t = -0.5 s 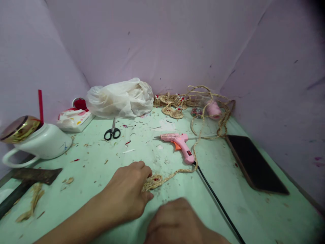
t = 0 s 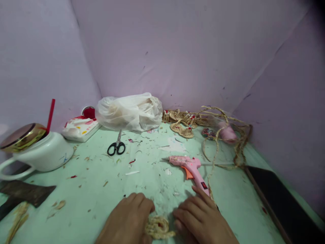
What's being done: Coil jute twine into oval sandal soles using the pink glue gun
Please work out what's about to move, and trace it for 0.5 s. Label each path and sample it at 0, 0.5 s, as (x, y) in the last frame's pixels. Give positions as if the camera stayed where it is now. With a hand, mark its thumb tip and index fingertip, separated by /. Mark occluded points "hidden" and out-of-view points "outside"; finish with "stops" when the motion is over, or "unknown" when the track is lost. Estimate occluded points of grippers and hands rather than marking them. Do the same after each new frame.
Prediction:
coiled jute twine sole: (157, 227) (155, 213)
left hand: (138, 232)/(151, 217) (144, 221)/(154, 213)

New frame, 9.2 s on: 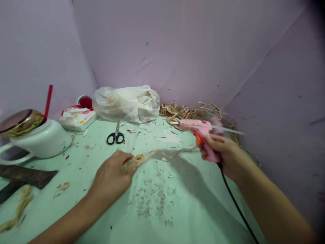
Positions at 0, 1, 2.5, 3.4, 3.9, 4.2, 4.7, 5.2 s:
coiled jute twine sole: (133, 162) (146, 208) (150, 217) (147, 208) (147, 203) (149, 202) (153, 202) (154, 204)
pink glue gun: (202, 130) (192, 152) stops
left hand: (134, 166)/(134, 161) (133, 208)/(147, 204) (140, 209)/(150, 213) (141, 199)/(141, 208) (145, 206)/(139, 213) (147, 205)/(141, 213) (150, 223)/(147, 216) (147, 218)/(147, 218)
right hand: (197, 136)/(197, 145) (168, 223)/(163, 207) (175, 206)/(164, 210) (165, 212)/(159, 218) (162, 211)/(162, 219) (161, 210)/(160, 215) (158, 213)/(163, 217) (159, 210)/(161, 218)

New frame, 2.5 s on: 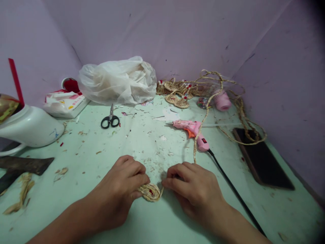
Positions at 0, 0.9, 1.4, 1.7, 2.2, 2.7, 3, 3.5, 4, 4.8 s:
coiled jute twine sole: (149, 192) (145, 185) (146, 179) (148, 179) (152, 178) (153, 180) (154, 178) (154, 177) (154, 177) (148, 177)
left hand: (138, 186)/(149, 188) (139, 177)/(140, 185) (144, 182)/(139, 189) (146, 182)/(141, 189) (151, 197)/(147, 191) (147, 193)/(147, 193) (145, 185)/(147, 194) (145, 188)/(146, 199) (140, 186)/(146, 195) (147, 190)/(150, 179)
right hand: (174, 180)/(163, 185) (164, 186)/(158, 192) (161, 186)/(161, 193) (161, 185)/(160, 189) (158, 188)/(162, 191) (159, 185)/(161, 192) (159, 186)/(159, 192) (161, 184)/(159, 192) (161, 185)/(159, 192) (164, 184)/(161, 178)

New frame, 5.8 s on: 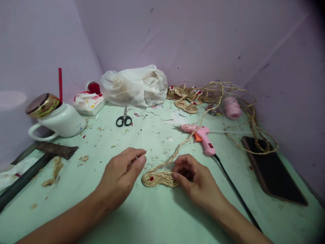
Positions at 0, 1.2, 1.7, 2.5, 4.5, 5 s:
coiled jute twine sole: (159, 179) (155, 179) (160, 182) (144, 146) (149, 163) (150, 163)
pink glue gun: (200, 133) (200, 133) (200, 133) (209, 166) (194, 168) (194, 167)
left hand: (146, 158)/(148, 157) (145, 165)/(141, 170) (145, 182)/(144, 178) (142, 153)/(136, 157) (144, 169)/(145, 154) (144, 168)/(143, 165)
right hand: (173, 173)/(175, 167) (165, 181)/(163, 183) (208, 145)/(217, 150) (222, 188)/(219, 184) (189, 182)/(188, 177) unknown

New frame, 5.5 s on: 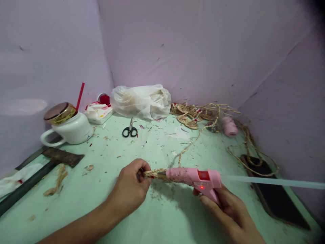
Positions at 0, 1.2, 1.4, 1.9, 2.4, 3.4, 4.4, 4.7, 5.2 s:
coiled jute twine sole: (156, 174) (158, 174) (158, 174) (158, 174) (159, 175) (158, 175) (156, 176) (157, 180) (164, 204)
pink glue gun: (200, 180) (212, 176) (209, 176) (210, 177) (214, 174) (201, 168) (188, 154) stops
left hand: (150, 178)/(148, 176) (150, 178)/(146, 177) (151, 178)/(147, 177) (152, 178)/(146, 177) (152, 178)/(147, 178) (153, 178)/(147, 178) (147, 180)/(144, 182) (150, 185)/(146, 186) (154, 201)/(150, 200)
right hand: (200, 193)/(195, 190) (213, 188)/(210, 192) (210, 190)/(210, 195) (213, 191)/(207, 190) (217, 187)/(212, 188) (207, 175)/(200, 171) (170, 167)/(162, 173) (177, 173)/(170, 180) (183, 192)/(188, 207)

